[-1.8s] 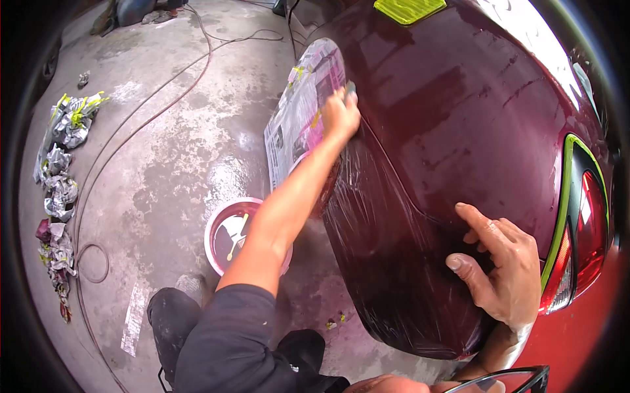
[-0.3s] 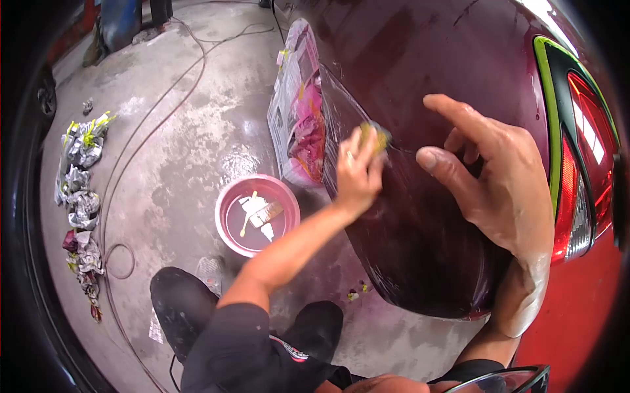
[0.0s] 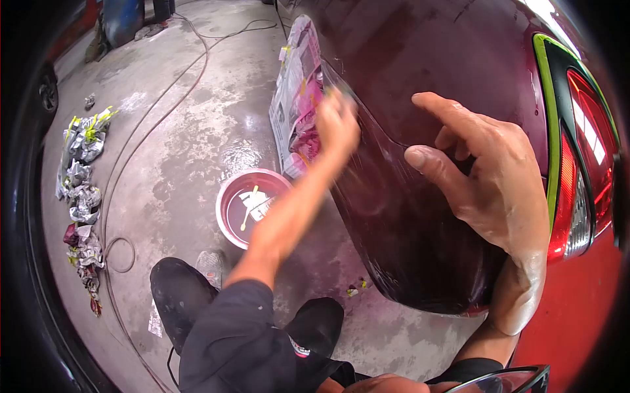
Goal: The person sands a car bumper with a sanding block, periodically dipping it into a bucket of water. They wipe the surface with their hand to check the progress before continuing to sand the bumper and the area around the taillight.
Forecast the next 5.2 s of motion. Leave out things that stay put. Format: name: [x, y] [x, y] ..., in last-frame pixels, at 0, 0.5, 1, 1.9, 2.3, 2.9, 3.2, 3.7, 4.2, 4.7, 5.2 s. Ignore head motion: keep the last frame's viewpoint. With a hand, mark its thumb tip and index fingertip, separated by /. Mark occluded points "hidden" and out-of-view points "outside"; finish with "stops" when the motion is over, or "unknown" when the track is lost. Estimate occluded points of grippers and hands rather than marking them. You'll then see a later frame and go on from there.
sanding block wrapped in grey sandpaper: [344, 94] [370, 176] [345, 145] hidden hidden hidden hidden [355, 234] [332, 202] [323, 173] [349, 210]
left hand: [349, 97]/[338, 90] [378, 187]/[371, 167] [353, 152]/[345, 134] [349, 154]/[346, 148] [359, 155]/[362, 155] [370, 189]/[368, 181] [344, 169]/[346, 170] [367, 230]/[356, 214] [338, 201]/[335, 192] [328, 171]/[325, 168] [352, 214]/[343, 201]
right hand: [420, 156]/[425, 100] [419, 148]/[427, 95] [428, 154]/[438, 108] [456, 169]/[462, 159] [482, 170]/[482, 160] [510, 188]/[522, 169] [482, 171]/[489, 150] [478, 159]/[483, 128] [472, 158]/[473, 126] [461, 163]/[460, 129] [454, 164]/[457, 124]

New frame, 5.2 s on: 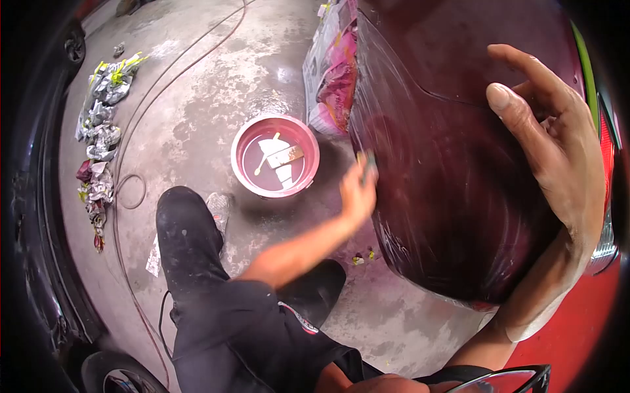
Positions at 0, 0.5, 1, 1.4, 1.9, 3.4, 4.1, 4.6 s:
sanding block wrapped in grey sandpaper: [368, 164] [377, 187] [363, 110] [371, 104] [367, 59] [281, 142] [270, 125] [291, 131]
left hand: [371, 170]/[364, 154] [380, 198]/[376, 176] [370, 113]/[365, 101] [378, 107]/[372, 92] [375, 61]/[368, 57] [279, 126]/[291, 131] [266, 108]/[279, 112] [286, 112]/[302, 116]
right hand: [487, 91]/[491, 58] [487, 94]/[487, 65] [485, 86]/[493, 54] [489, 91]/[498, 58] [495, 90]/[503, 50] [284, 174]/[291, 179] [291, 155]/[295, 170] [462, 144]/[512, 107]

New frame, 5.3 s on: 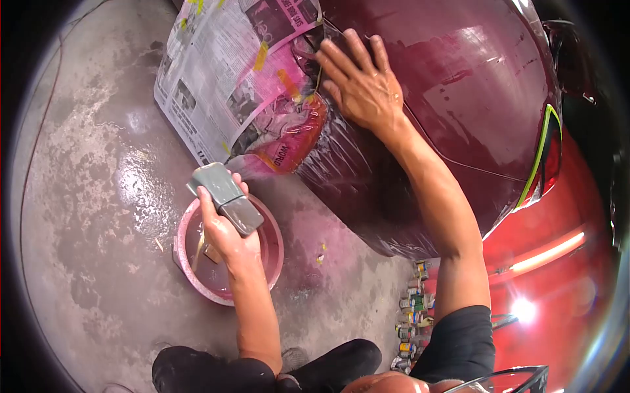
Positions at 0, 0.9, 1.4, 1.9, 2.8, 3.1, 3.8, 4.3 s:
sanding block wrapped in grey sandpaper: [226, 197] [201, 206] [199, 182] [209, 179] [212, 188] [215, 193] [229, 210] [237, 215]
left hand: [200, 188]/[217, 170] [171, 197]/[188, 178] [170, 174]/[189, 157] [184, 170]/[203, 154] [195, 173]/[209, 167] [195, 178]/[208, 169] [209, 197]/[222, 183] [216, 201]/[226, 186]
right hand: [331, 78]/[330, 44] [240, 245]/[242, 250] [344, 110]/[343, 68] [322, 122]/[321, 85] [339, 212]/[340, 187] [349, 112]/[371, 75] [358, 239]/[358, 216] [324, 198]/[325, 168]

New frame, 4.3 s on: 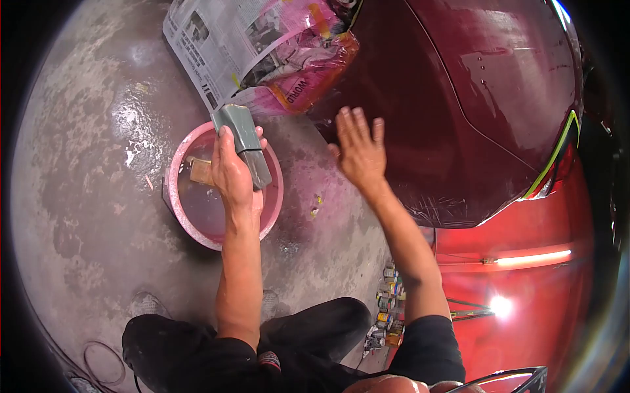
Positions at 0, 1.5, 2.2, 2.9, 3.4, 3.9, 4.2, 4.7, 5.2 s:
sanding block wrapped in grey sandpaper: [243, 144] [329, 138] [349, 170] [372, 192] [363, 175] [312, 125] [341, 153] [318, 115] [354, 159]
left hand: [222, 125]/[235, 112] [336, 137]/[317, 126] [352, 169]/[335, 161] [378, 194]/[361, 183] [368, 177]/[354, 166] [327, 133]/[310, 122] [349, 154]/[331, 143] [333, 120]/[318, 110] [360, 162]/[344, 150]
right hand: [336, 143]/[343, 112] [484, 214]/[499, 202] stops

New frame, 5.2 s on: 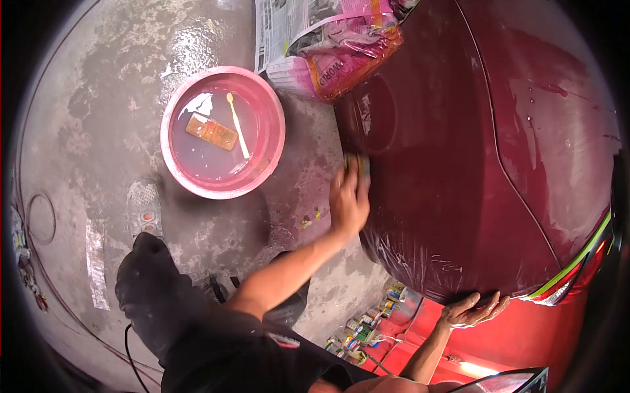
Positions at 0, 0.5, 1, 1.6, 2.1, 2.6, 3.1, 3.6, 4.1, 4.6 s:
sanding block wrapped in grey sandpaper: [359, 168] [346, 107] [350, 147] [335, 123] [348, 150] [342, 109] [377, 192] [387, 174] [376, 174] [265, 138]
left hand: [364, 176]/[353, 153] [357, 119]/[350, 103] [353, 154]/[344, 137] [343, 129]/[332, 112] [350, 153]/[341, 134] [353, 117]/[345, 103] [384, 201]/[375, 179] [395, 183]/[387, 161] [379, 185]/[374, 162] [279, 150]/[260, 112]

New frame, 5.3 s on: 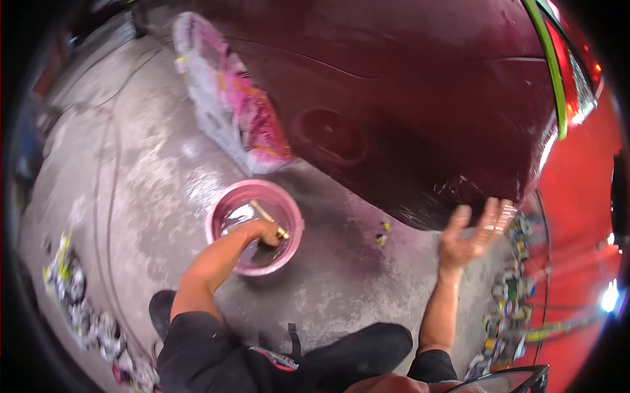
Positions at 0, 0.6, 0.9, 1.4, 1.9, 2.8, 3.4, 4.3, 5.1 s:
sanding block wrapped in grey sandpaper: [270, 241] hidden hidden hidden hidden [252, 233] [261, 240] [269, 208] [267, 214]
left hand: [275, 244]/[275, 238] [334, 127]/[324, 90] [370, 160]/[347, 127] [397, 207]/[403, 175] [438, 229]/[458, 221] [253, 231]/[250, 217] [265, 231]/[267, 226] [257, 202]/[259, 198] [267, 182]/[281, 208]
right hand: [467, 203]/[493, 193] [385, 224]/[409, 201] [327, 286]/[331, 263] [433, 211]/[468, 205] [370, 254]/[382, 244] [242, 235]/[244, 208] [265, 231]/[268, 223] [277, 198]/[283, 183] [261, 212]/[272, 212]

